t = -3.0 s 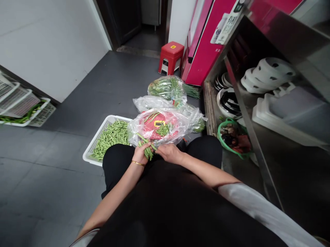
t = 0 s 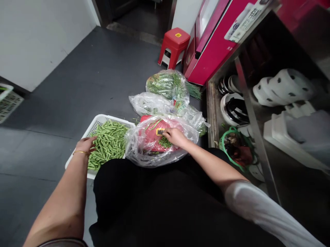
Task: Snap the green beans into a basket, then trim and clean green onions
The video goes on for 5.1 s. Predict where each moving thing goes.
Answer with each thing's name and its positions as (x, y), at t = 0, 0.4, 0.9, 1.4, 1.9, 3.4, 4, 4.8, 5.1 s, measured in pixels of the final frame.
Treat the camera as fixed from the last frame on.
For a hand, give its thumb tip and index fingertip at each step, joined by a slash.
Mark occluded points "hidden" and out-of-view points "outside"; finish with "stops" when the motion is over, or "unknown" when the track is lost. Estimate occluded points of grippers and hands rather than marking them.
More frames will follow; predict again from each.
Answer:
handful of green beans: hidden hidden (162, 161) (162, 166) (176, 166) (155, 158) (155, 165) (162, 185) (158, 174)
left hand: (100, 137)/(96, 138) (121, 150)/(122, 144) (166, 161)/(164, 159) (164, 165)/(164, 163) (174, 177)/(173, 178) (163, 161)/(162, 162) (164, 162)/(163, 160) (171, 181)/(168, 180) (170, 177)/(162, 175)
right hand: (163, 133)/(164, 136) (161, 133)/(158, 130) (174, 167)/(169, 165) (175, 193)/(173, 192) (176, 162)/(177, 161) unknown

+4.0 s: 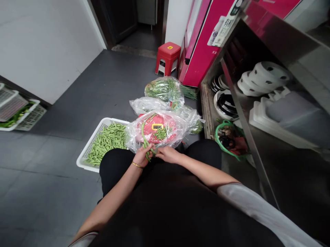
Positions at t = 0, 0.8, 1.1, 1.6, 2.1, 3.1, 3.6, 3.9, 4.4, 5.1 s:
handful of green beans: (148, 150) (151, 161) (148, 154) (147, 158) (141, 147) (147, 163) (146, 156) (149, 158) (140, 150) (136, 146)
left hand: (154, 145)/(154, 146) (157, 157)/(157, 158) (157, 154)/(152, 155) (155, 157)/(152, 158) (150, 146)/(148, 147) (157, 160)/(158, 162) (154, 154)/(149, 155) (156, 163)/(152, 163) (145, 144)/(145, 149) (140, 140)/(136, 138)
right hand: (156, 157)/(158, 158) (157, 148)/(159, 149) (151, 166)/(158, 167) (157, 150)/(160, 157) (148, 122)/(147, 122) (153, 151)/(155, 153) (152, 163)/(156, 162) (156, 153)/(158, 155) (153, 133)/(153, 134) (162, 129)/(160, 126)

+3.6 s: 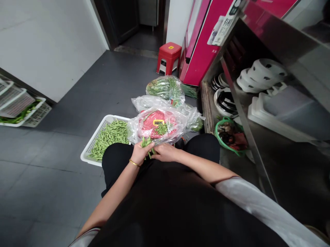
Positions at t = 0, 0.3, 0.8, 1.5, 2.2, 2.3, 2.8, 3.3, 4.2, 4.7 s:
handful of green beans: (147, 146) (150, 148) (142, 141) (138, 138) (144, 144) (145, 145) (146, 142) (152, 147) (150, 146) (150, 141)
left hand: (155, 144)/(150, 146) (157, 152)/(153, 153) (146, 135)/(146, 140) (142, 132)/(138, 131) (151, 136)/(148, 140) (152, 137)/(149, 140) (151, 134)/(148, 138) (159, 145)/(158, 143) (158, 142)/(157, 144) (157, 139)/(153, 139)
right hand: (153, 153)/(157, 153) (157, 143)/(159, 145) (154, 127)/(154, 128) (163, 123)/(161, 121) (161, 142)/(159, 140) (157, 145)/(158, 145) (159, 133)/(159, 140) (158, 126)/(161, 132) (155, 139)/(160, 141) (153, 150)/(158, 151)

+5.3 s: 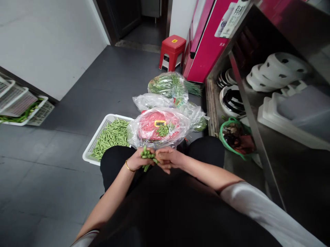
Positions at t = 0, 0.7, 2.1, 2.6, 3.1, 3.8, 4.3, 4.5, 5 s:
clear plastic bag: (158, 127) (156, 128) (162, 106) (153, 106) (157, 108) (164, 111) stops
long green bean: hidden hidden (170, 104) (171, 101) (172, 97) (145, 125) (148, 132) (152, 135) (164, 129)
left hand: (155, 162)/(155, 155) (113, 127)/(106, 125) (124, 96)/(124, 92) (128, 100)/(117, 87) unknown
right hand: (161, 151)/(164, 158) (171, 123)/(172, 117) (195, 94)/(196, 101) (161, 114)/(159, 116) (173, 98)/(171, 95) (165, 138)/(165, 144) (159, 121)/(162, 119) (155, 131)/(155, 131) (166, 125)/(168, 128)

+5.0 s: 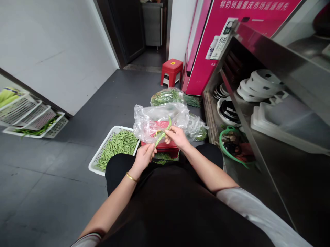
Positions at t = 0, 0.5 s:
long green bean: (162, 135) (156, 141)
left hand: (157, 146)/(156, 154) (155, 138)/(153, 144)
right hand: (163, 132)/(166, 135) (156, 144)/(158, 146)

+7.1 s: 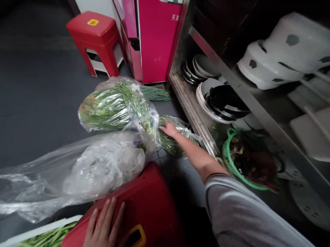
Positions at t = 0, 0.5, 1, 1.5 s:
bag of green onions with red label: (144, 117) (142, 117) (176, 126) (168, 122)
left hand: (124, 230)/(124, 205) (122, 227)/(125, 205) (122, 227)/(125, 206) (122, 231)/(126, 211)
right hand: (161, 127)/(164, 121) (146, 136)/(148, 132) (170, 128)/(170, 126) (135, 119)/(140, 115)

